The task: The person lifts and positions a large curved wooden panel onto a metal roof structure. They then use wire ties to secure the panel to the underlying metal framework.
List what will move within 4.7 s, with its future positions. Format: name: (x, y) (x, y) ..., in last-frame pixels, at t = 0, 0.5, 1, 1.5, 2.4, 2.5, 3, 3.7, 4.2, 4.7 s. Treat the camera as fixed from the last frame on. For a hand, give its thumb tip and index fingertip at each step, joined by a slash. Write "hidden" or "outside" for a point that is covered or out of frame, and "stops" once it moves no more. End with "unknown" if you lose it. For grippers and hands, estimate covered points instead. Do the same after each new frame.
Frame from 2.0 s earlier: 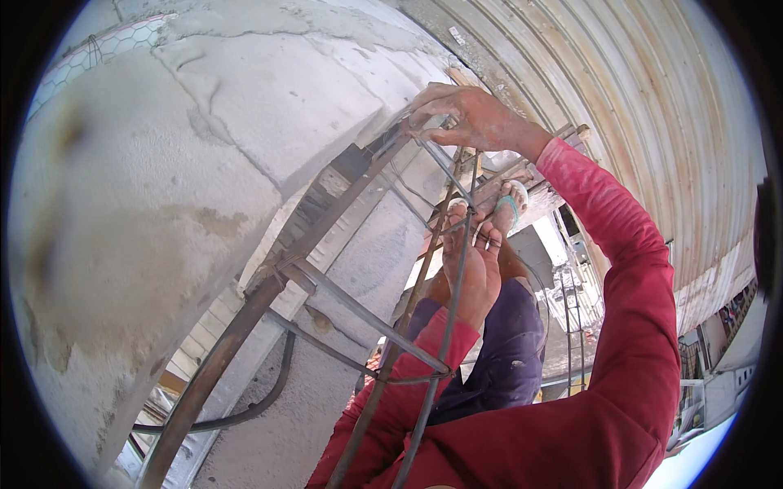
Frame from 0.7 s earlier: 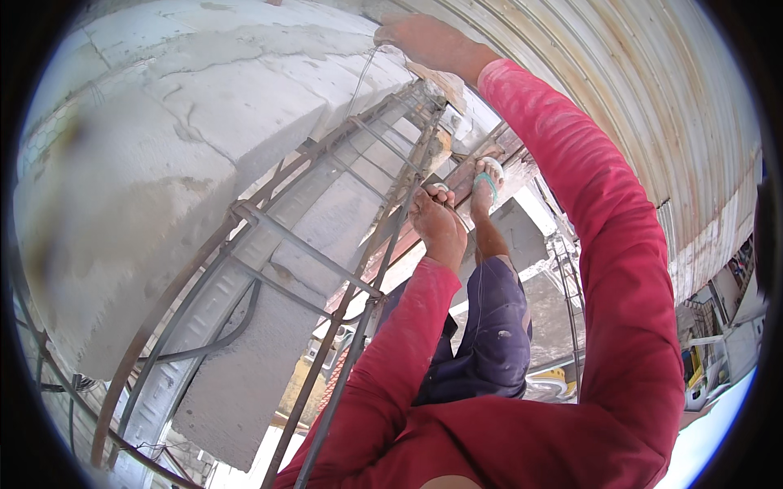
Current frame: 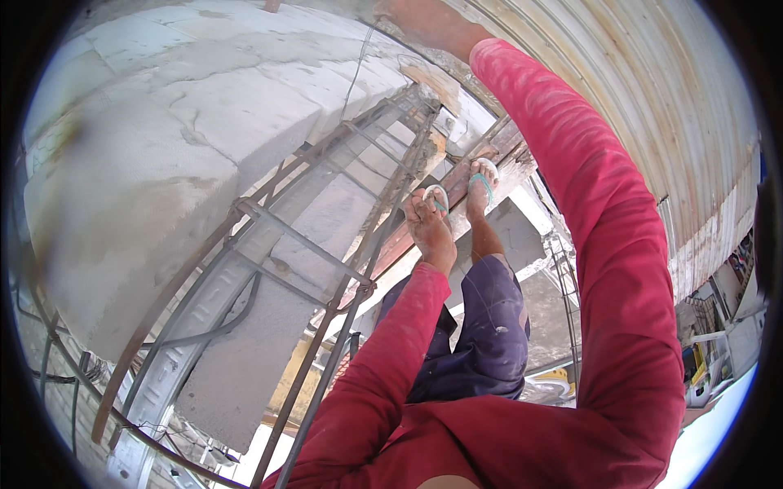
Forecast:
thin metal tie wire: (360, 64) (361, 63) (362, 68) (400, 69) (442, 115) (439, 102) (331, 70) (299, 78) (323, 69) (312, 58)
left hand: (419, 198)/(425, 191) (444, 180)/(449, 169) (449, 165)/(455, 152) (456, 156)/(462, 144) (449, 137)/(452, 120) (454, 142)/(458, 126) (426, 240)/(429, 235) (369, 250)/(365, 237) (389, 238)/(379, 228) (382, 265)/(376, 246)
right hand: (386, 18)/(381, 18) (392, 19)/(389, 17) (400, 21)/(396, 19) (438, 48)/(439, 44) (472, 121)/(469, 116) (471, 107)/(467, 102) (328, 14)/(328, 14) (271, 51)/(270, 51) (307, 31)/(297, 28) (365, 17)/outside

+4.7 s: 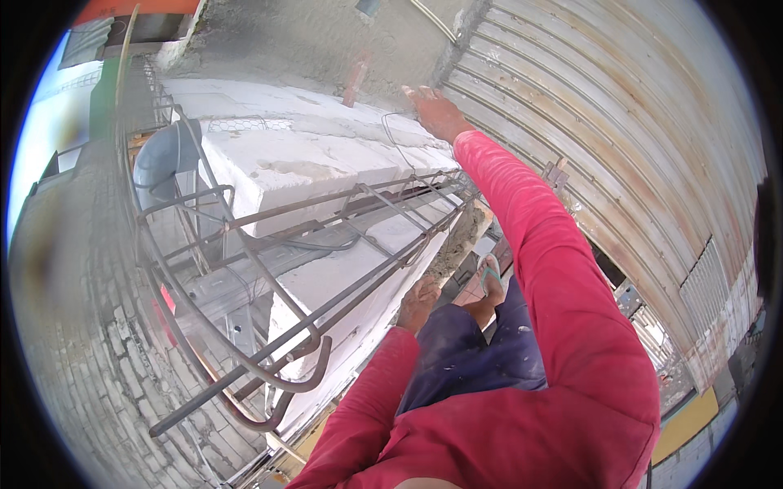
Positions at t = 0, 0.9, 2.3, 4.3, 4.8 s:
long plywood panel: (121, 110) (121, 110) (158, 236) hidden (250, 6)
left hand: (439, 294)/(434, 282) (143, 311)/(150, 296) (198, 362)/(179, 348) unknown
right hand: (423, 110)/(412, 89) (661, 214)/(653, 122) unknown

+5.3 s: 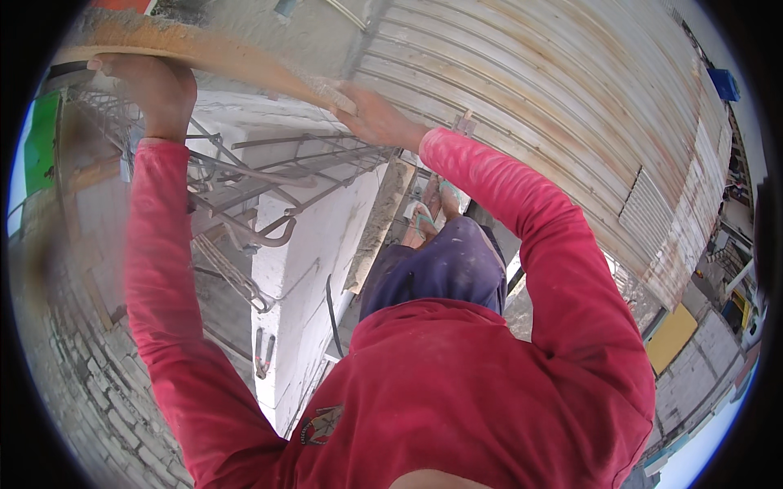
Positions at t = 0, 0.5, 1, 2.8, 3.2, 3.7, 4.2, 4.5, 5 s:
long plywood panel: (208, 51) (198, 88) (190, 145) (225, 105) (244, 107) outside (246, 19) (259, 64) (269, 98)
left hand: (125, 45)/(145, 39) (146, 57)/(157, 61) (76, 117)/(83, 120) (110, 130)/(122, 106) (93, 150)/(120, 82) (121, 132)/(168, 82) (151, 107)/(159, 73) (148, 121)/(162, 82) (113, 133)/(144, 83)
right hand: (337, 113)/(317, 79) (328, 130)/(308, 93) (352, 150)/(320, 114) (365, 153)/(346, 130) (364, 148)/(369, 138) (378, 149)/(381, 142) (372, 138)/(383, 119) (370, 151)/(378, 133) (367, 151)/(363, 130)

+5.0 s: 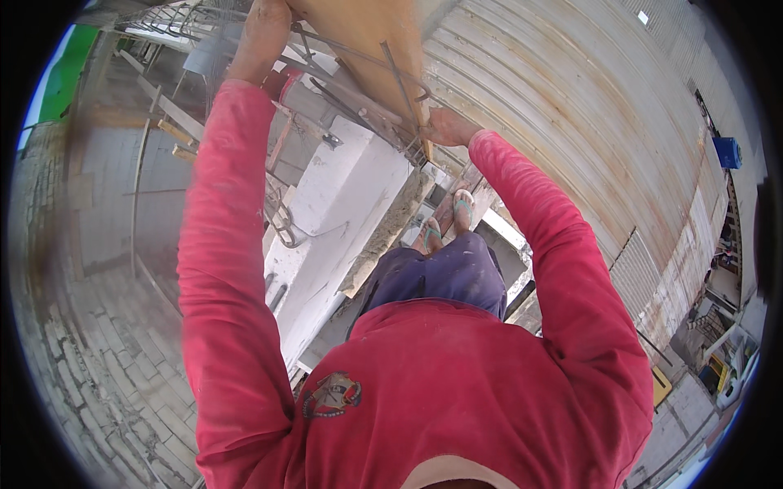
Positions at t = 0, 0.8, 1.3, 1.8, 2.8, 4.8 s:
long plywood panel: (373, 43) (316, 90) (310, 155) (326, 153) (360, 113) (357, 137)
thin metal tie wire: hidden hidden (347, 104) (438, 153) (401, 152) (426, 160)
left hand: outside (236, 12)/(249, 17) (163, 33)/(173, 32) (181, 32)/(181, 40) (247, 33)/(236, 34) (218, 22)/(224, 24)
right hand: (423, 130)/(421, 114) (437, 157)/(437, 151) (402, 200)/(400, 202) (449, 150)/(451, 152) (394, 116)/(393, 115) (389, 119)/(387, 117)

